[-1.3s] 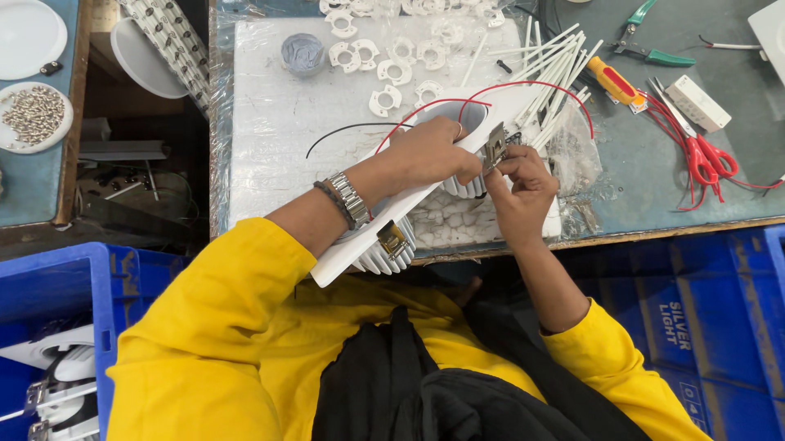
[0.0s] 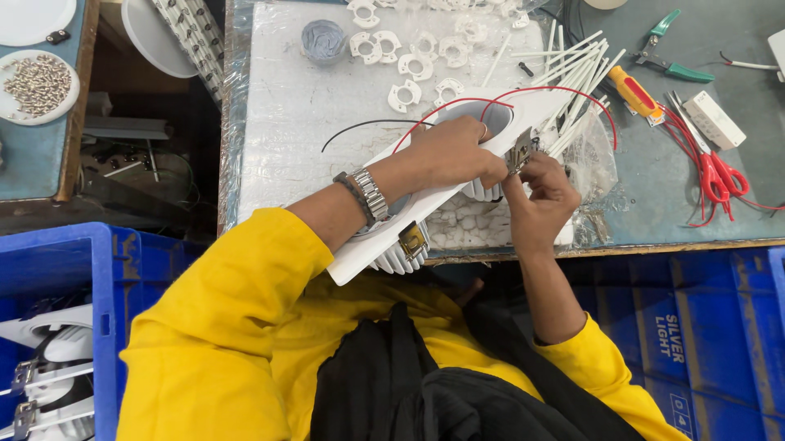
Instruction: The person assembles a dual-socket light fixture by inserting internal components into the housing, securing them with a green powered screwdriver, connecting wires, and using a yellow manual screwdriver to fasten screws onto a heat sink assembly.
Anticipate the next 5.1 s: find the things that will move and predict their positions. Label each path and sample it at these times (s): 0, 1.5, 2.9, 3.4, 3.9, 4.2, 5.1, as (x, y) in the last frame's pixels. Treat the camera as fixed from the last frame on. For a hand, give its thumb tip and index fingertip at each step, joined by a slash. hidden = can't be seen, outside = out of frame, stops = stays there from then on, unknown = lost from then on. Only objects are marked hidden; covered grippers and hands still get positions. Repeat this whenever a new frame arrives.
right hand: (506, 172)/(517, 165) (508, 174)/(513, 173) (504, 177)/(509, 167) (511, 166)/(507, 153) (505, 170)/(520, 154) (501, 173)/(517, 151) (505, 172)/(509, 147)

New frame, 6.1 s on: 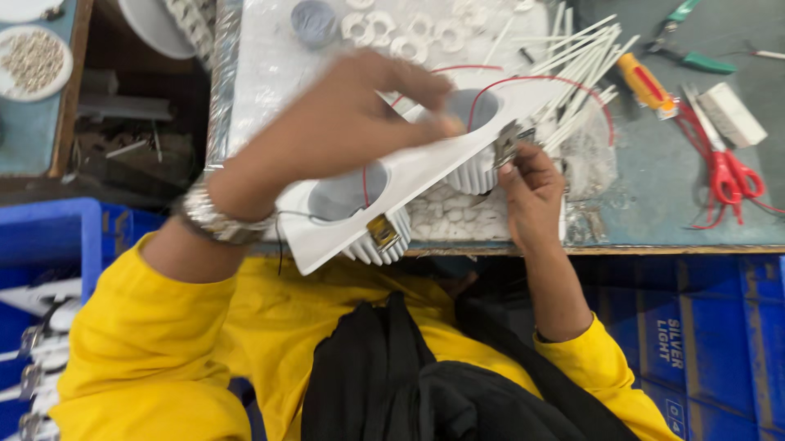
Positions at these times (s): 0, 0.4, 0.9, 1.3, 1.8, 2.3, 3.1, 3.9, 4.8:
white dual-socket light fixture: (417, 172) (402, 173) (426, 156) (427, 159) (405, 183) (417, 183) (395, 179) (402, 183) (402, 187)
yellow screwdriver: (638, 76) (638, 76) (638, 76) (638, 76) (638, 76) (645, 63) (508, 232) (499, 227) (500, 229)
left hand: (436, 138)/(432, 108) (381, 165)/(362, 149) (411, 171)/(377, 120) (417, 160)/(416, 122) (370, 194)/(382, 166) (489, 173)/(452, 166) (492, 163)/(448, 161) (491, 164)/(455, 163) (477, 175)/(459, 154)
right hand: (503, 167)/(508, 147) (482, 172)/(501, 143) (454, 181)/(502, 119) (452, 183)/(499, 118) (637, 153)/(650, 137) (656, 79)/(655, 63) (511, 247)/(513, 214) (498, 239)/(502, 205) (515, 227)/(476, 218)

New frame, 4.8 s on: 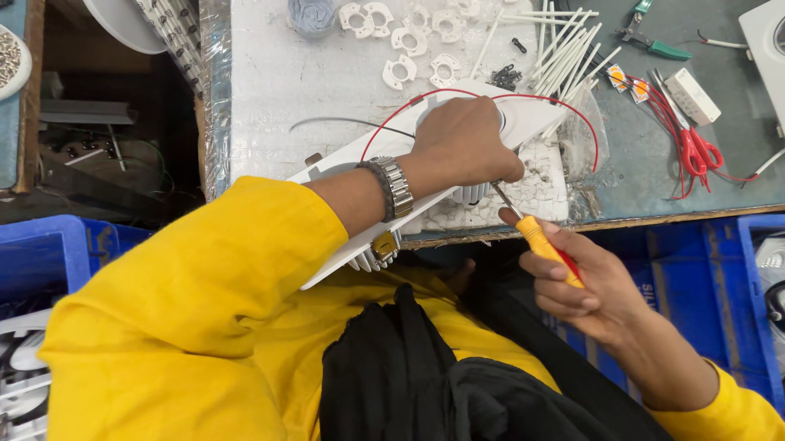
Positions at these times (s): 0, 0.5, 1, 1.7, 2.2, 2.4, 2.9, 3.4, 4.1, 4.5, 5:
white dual-socket light fixture: (423, 190) (419, 188) (417, 185) (425, 184) (420, 181) (418, 181) (415, 176) (380, 134) (439, 152) stops
yellow screwdriver: (532, 232) (536, 225) (516, 223) (528, 207) (529, 209) (537, 211) (613, 238) (553, 256) (582, 255) (575, 245) (561, 251)
small metal wire spring: hidden hidden hidden hidden hidden hidden hidden hidden (563, 195) (567, 186) (559, 220)
left hand: (507, 176)/(483, 153) (505, 171)/(476, 152) (501, 173)/(472, 155) (508, 173)/(476, 157) (510, 167)/(475, 150) (510, 168)/(477, 152) (503, 162)/(472, 144) (480, 66)/(459, 39) (577, 205)/(578, 197) (593, 183)/(573, 184) (583, 222)/(573, 218)
right hand: (551, 229)/(504, 220) (542, 224)/(513, 198) (512, 241)/(511, 186) (530, 197)/(500, 185) (536, 203)/(501, 191) (547, 205)/(509, 194) (624, 239)/(577, 217) (567, 261)/(524, 236) (596, 262)/(558, 233) (584, 256)/(550, 223) (574, 266)/(538, 230)

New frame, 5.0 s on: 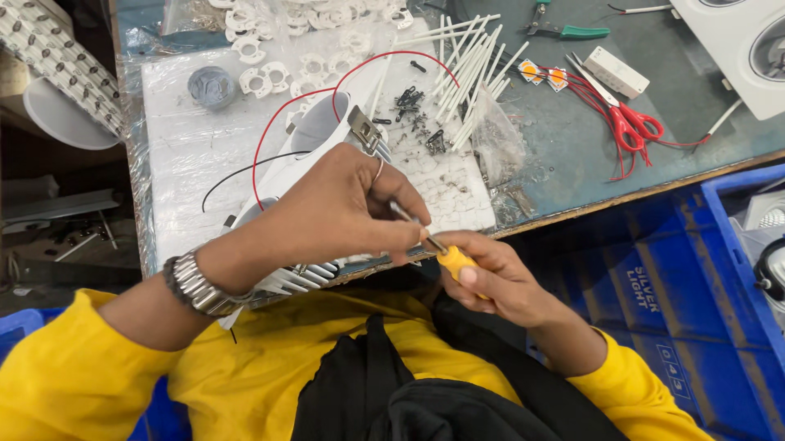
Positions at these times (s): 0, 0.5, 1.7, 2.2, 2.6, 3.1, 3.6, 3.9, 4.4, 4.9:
yellow screwdriver: (451, 258) (565, 133) (569, 122) stops
small metal wire spring: (420, 233) (387, 213) (394, 175) (370, 147) (374, 144) (378, 142) hidden hidden hidden (373, 143)
left hand: (417, 234)/(421, 230) (375, 216)/(384, 192) (336, 173)/(330, 156) (338, 168)/(331, 133) (344, 165)/(335, 134) (343, 165)/(335, 145) (347, 168)/(332, 135) (342, 168)/(332, 127) (339, 178)/(332, 130) (337, 178)/(330, 131)
right hand: (465, 271)/(431, 242) (557, 142)/(558, 113) (407, 169)/(406, 160) (374, 152)/(374, 150) (374, 144)/(377, 151) (375, 142)/(383, 141) (360, 164)/(353, 140) (367, 173)/(355, 147) (372, 176)/(360, 155) (371, 145)/(373, 141)

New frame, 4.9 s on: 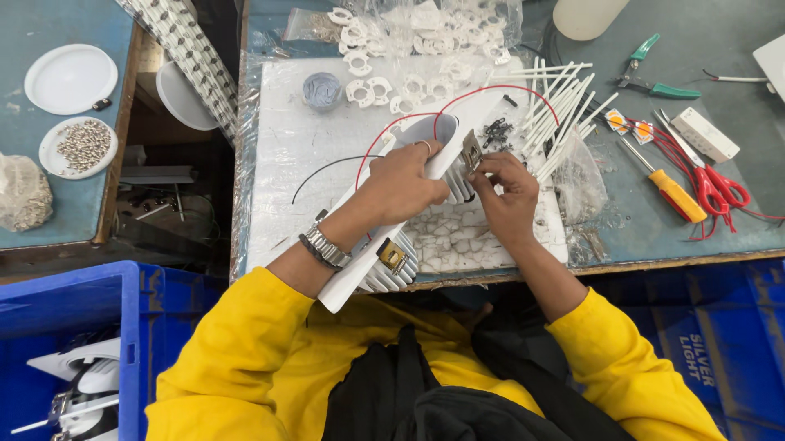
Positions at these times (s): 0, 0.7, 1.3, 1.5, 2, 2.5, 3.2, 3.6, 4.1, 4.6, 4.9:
right hand: (470, 175)/(474, 171) (468, 174)/(474, 170) (467, 170)/(476, 171) (468, 174)/(475, 173) (470, 178)/(474, 174) (459, 198)/(459, 182) (480, 192)/(472, 173) (468, 198)/(466, 171) (467, 193)/(471, 163) (463, 175)/(463, 158) (464, 194)/(466, 186)

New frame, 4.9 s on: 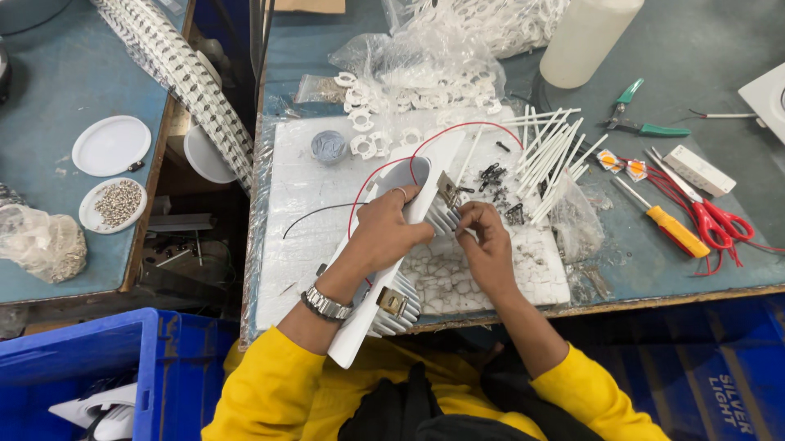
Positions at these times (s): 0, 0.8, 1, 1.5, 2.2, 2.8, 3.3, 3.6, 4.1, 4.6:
white dual-socket light fixture: (396, 245) (389, 233) (387, 233) (400, 220) (386, 227) (384, 225) (382, 224) (381, 224) (388, 215) (384, 220)
left hand: (430, 234)/(423, 195) (363, 354)/(360, 298) (382, 363)/(362, 296) (394, 308)/(359, 289) (337, 305)/(341, 284) (339, 298)/(338, 284) (339, 301)/(342, 280) (341, 293)/(343, 280) (352, 287)/(349, 273) (347, 289)/(346, 274)
right hand: (460, 236)/(460, 228) (462, 233)/(456, 225) (462, 233)/(456, 227) (460, 237)/(456, 229) (460, 244)/(456, 239) (457, 247)/(456, 247) stops

